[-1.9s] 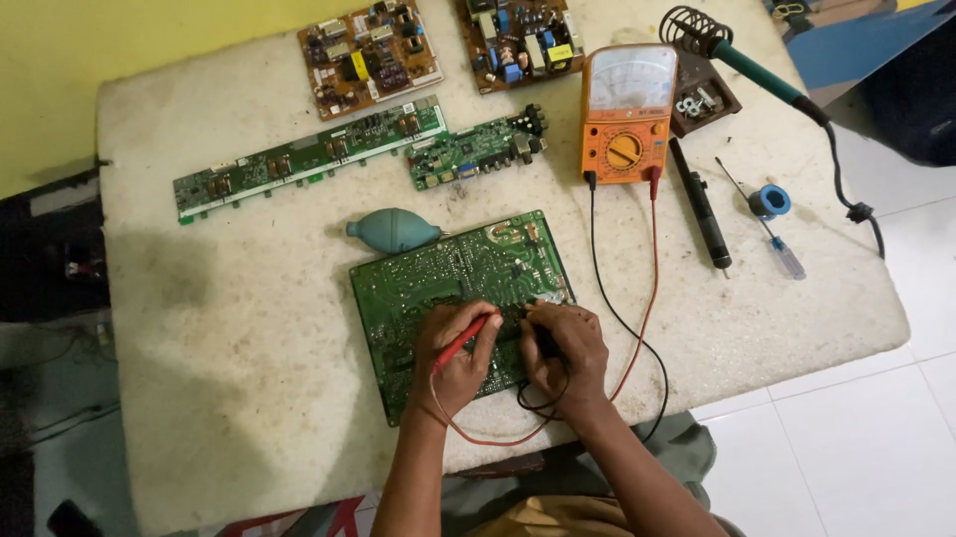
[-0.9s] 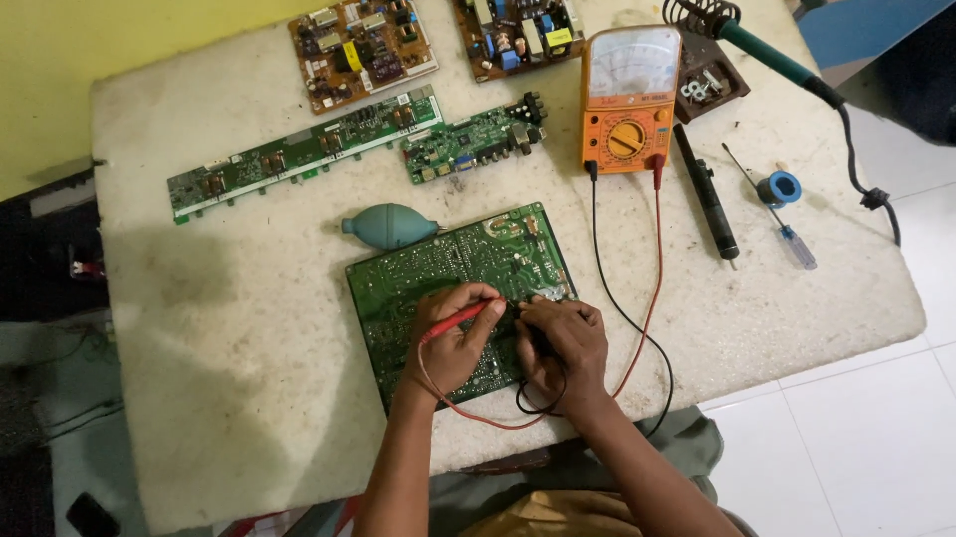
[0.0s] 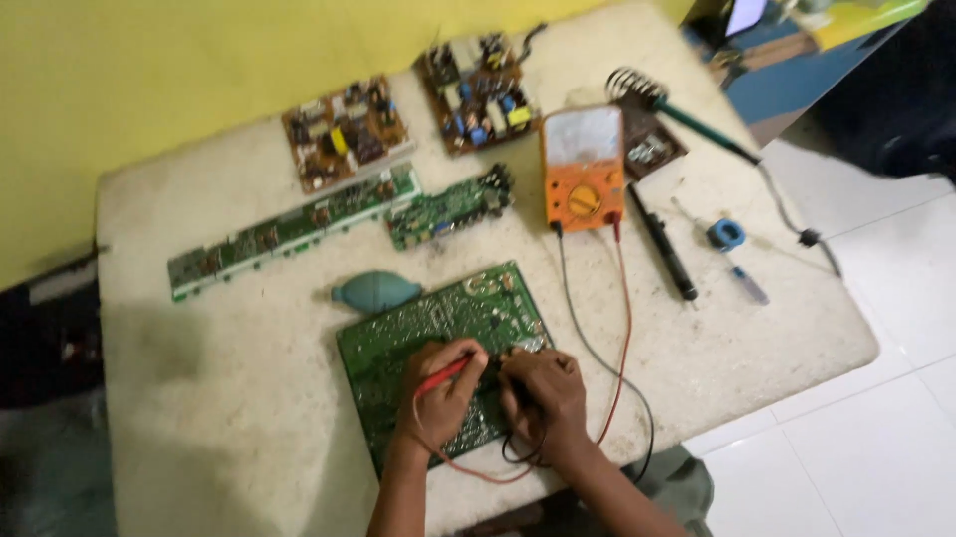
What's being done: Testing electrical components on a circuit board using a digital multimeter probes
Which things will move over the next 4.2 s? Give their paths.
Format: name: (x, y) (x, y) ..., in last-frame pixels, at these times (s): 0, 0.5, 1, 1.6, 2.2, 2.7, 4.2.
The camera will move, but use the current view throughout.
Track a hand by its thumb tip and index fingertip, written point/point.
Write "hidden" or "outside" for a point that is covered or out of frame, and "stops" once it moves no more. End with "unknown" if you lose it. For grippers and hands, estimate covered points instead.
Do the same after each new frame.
red multimeter probe: (445, 373) (441, 377) (445, 373) (428, 377) (377, 408) (351, 423) (362, 450)
black multimeter probe: (518, 388) (519, 394) (520, 390) (541, 342) (573, 307) (576, 303) (584, 309)
left hand: (483, 353)/(485, 371) (483, 356)/(483, 371) (483, 358)/(485, 366) (460, 351)/(461, 339) (392, 364)/(389, 343) (344, 379)/(354, 361) (353, 401)/(356, 380)
right hand: (503, 381)/(503, 373) (505, 383)/(504, 369) (501, 380)/(501, 372) (514, 334)/(522, 322) (560, 290)/(553, 283) (536, 311)/(548, 286) (551, 307)/(554, 288)

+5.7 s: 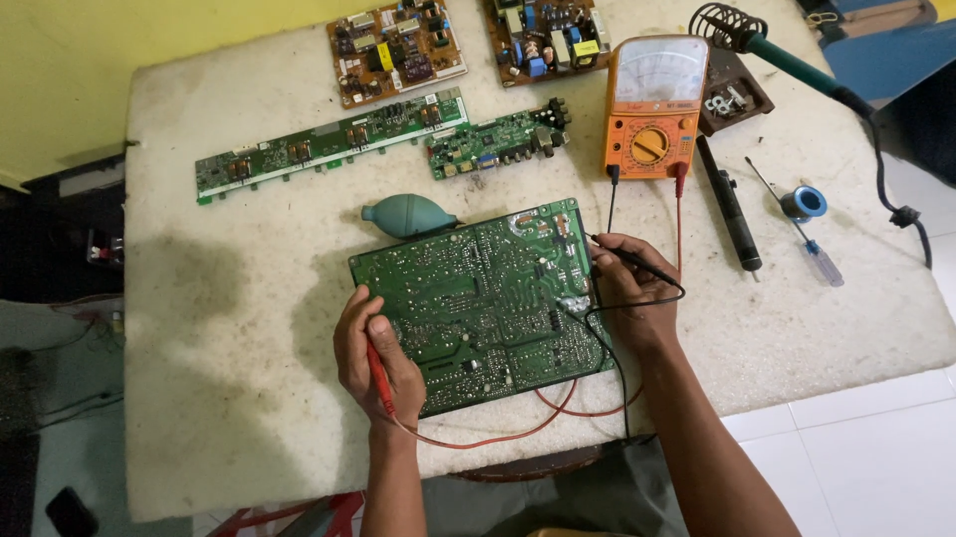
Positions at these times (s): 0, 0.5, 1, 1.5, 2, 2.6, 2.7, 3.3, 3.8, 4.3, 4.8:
red multimeter probe: (378, 374) (379, 374) (379, 371) (380, 346) (376, 338) (510, 269) stops
black multimeter probe: (635, 261) (636, 261) (636, 260) (624, 261) (625, 271) (634, 277) (630, 278) (617, 278) (614, 277) (616, 277) (622, 280)
left hand: (373, 319)/(379, 299) (374, 318)/(380, 298) (374, 315)/(380, 297) (382, 296)/(386, 285) (383, 297)/(373, 278) (549, 260)/(549, 248) stops
right hand: (600, 256)/(606, 237) (600, 255)/(608, 236) (600, 255)/(606, 236) (587, 254)/(593, 235) (616, 249)/(604, 228) (599, 271)/(604, 263) (597, 272)/(603, 265) (583, 270)/(588, 264) stops

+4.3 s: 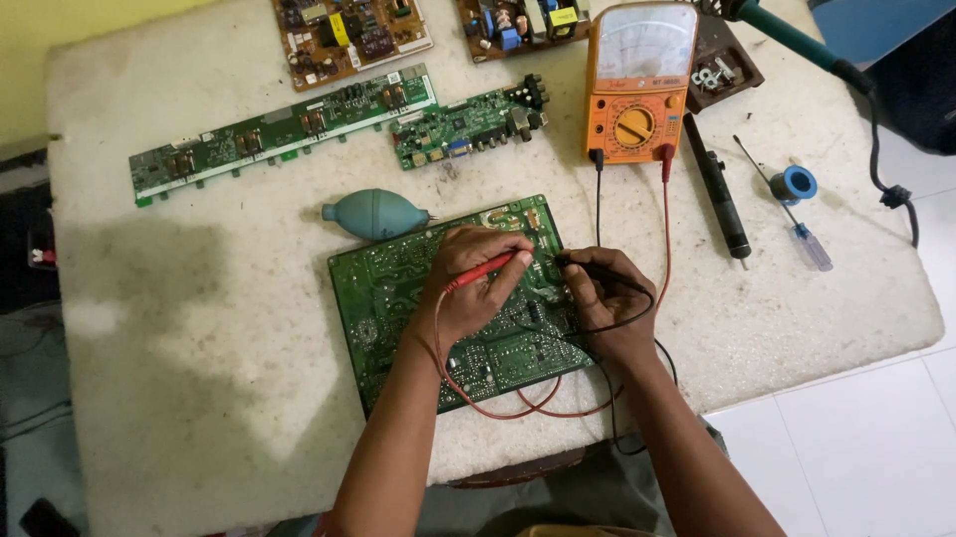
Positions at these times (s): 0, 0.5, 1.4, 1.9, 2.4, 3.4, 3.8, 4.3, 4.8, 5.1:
black multimeter probe: (603, 273) (610, 276) (615, 280) (613, 278) (612, 307) (609, 305) (607, 305) (605, 304) (606, 307) (597, 311)
right hand: (568, 266)/(572, 258) (572, 267)/(574, 260) (572, 272)/(576, 268) (571, 270)/(574, 266) (573, 298)/(580, 288) (571, 297)/(574, 287) (568, 297)/(574, 289) (569, 296)/(575, 286) (566, 300)/(570, 290) (562, 306)/(566, 293)

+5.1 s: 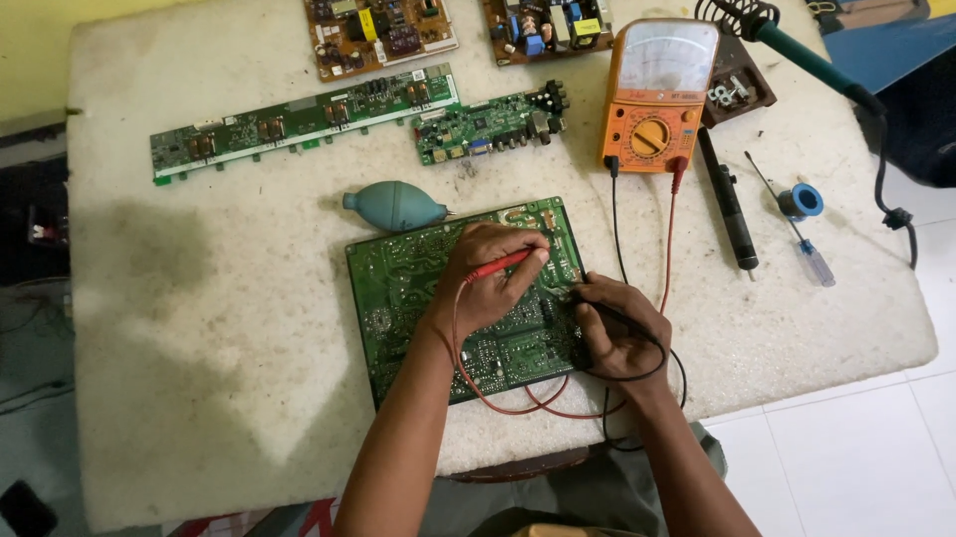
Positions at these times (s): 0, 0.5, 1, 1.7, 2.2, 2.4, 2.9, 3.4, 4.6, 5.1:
red multimeter probe: (503, 263) (504, 262) (504, 262) (503, 262) (502, 265) (504, 263) (502, 262) (483, 272) (459, 476) (462, 473)
black multimeter probe: (609, 312) (603, 312) (602, 311) (602, 311) (599, 314) (613, 304) (614, 286) (677, 279) stops
left hand: (546, 251)/(549, 249) (547, 252)/(548, 249) (547, 251)/(549, 247) (547, 252)/(552, 249) (548, 253)/(552, 249) (547, 254)/(549, 252) (547, 251)/(551, 256) (529, 258)/(536, 254) (486, 429)/(485, 414) (488, 429)/(485, 413)
right hand: (575, 305)/(580, 293) (569, 304)/(574, 291) (567, 303)/(573, 289) (566, 305)/(573, 288) (567, 304)/(574, 289) (574, 289)/(579, 278) (574, 281)/(580, 270) (646, 271)/(647, 259) (642, 275)/(644, 262) (640, 276)/(640, 262)

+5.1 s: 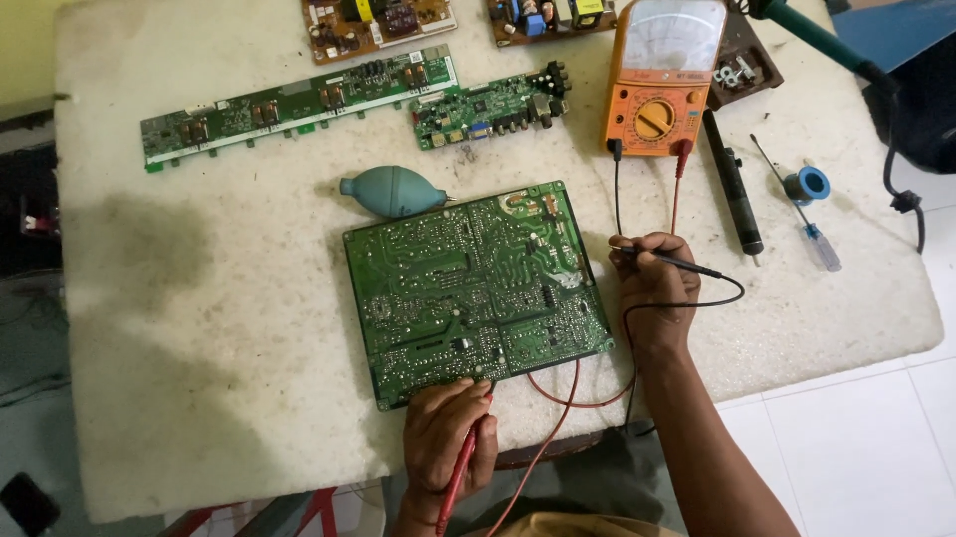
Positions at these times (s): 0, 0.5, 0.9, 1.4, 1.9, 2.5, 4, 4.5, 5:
red multimeter probe: (463, 461) (466, 454) (465, 453) (466, 454) (458, 420) (506, 335) stops
black multimeter probe: (674, 261) (674, 261) (675, 261) (674, 262) (667, 283) (599, 315) (598, 310) (600, 311) (608, 316)
left hand: (490, 416)/(486, 400) (490, 417)/(488, 400) (491, 417)/(488, 400) (491, 416)/(487, 400) (500, 378)/(501, 365) (541, 311)/(536, 296) (539, 310)/(537, 301) (537, 309)/(537, 301) (538, 314)/(539, 309)
right hand: (642, 262)/(643, 247) (641, 262)/(641, 247) (641, 262)/(641, 246) (640, 262)/(642, 247) (627, 268)/(637, 260) (578, 303)/(587, 298) (571, 298)/(578, 296) (572, 297)/(578, 297) (584, 302)/(582, 301)

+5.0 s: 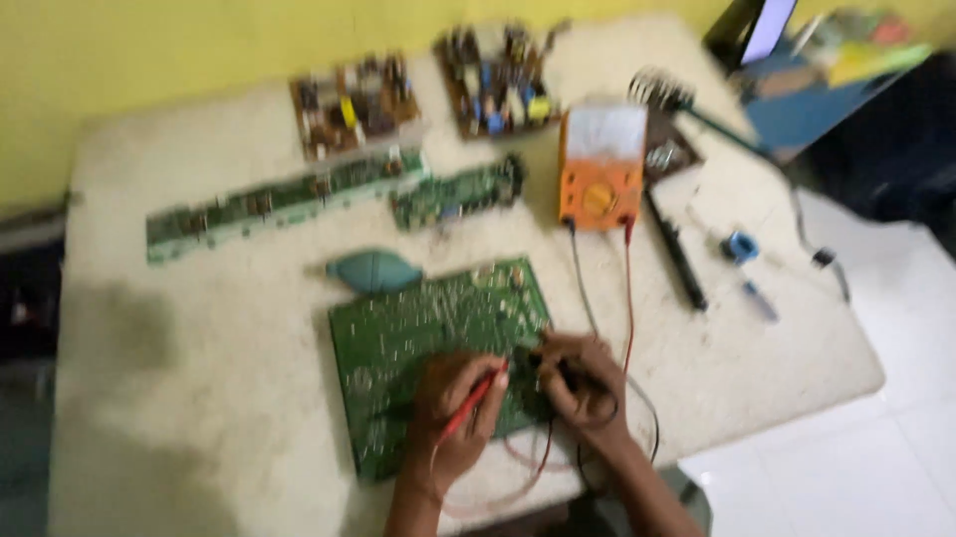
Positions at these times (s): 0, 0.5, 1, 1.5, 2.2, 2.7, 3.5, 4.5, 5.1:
red multimeter probe: (471, 401) (468, 403) (470, 400) (469, 400) (471, 398) (468, 390) (495, 300) (502, 298) (496, 305)
black multimeter probe: (571, 376) (566, 373) (562, 369) (564, 369) (565, 370) (562, 371) (552, 391) (553, 388) (555, 383)
left hand: (502, 377)/(504, 372) (501, 378)/(503, 370) (503, 375)/(504, 370) (501, 375)/(503, 368) (504, 372)/(504, 366) (505, 373)/(505, 363) (526, 323)/(515, 311) (529, 321)/(521, 315) (522, 327)/(515, 321)
right hand: (548, 364)/(547, 362) (541, 364)/(542, 362) (542, 362)/(546, 361) (541, 362)/(546, 361) (540, 358)/(544, 358) (538, 363)/(543, 365) (531, 381)/(539, 379) (529, 380)/(535, 374) (531, 371)/(538, 368)

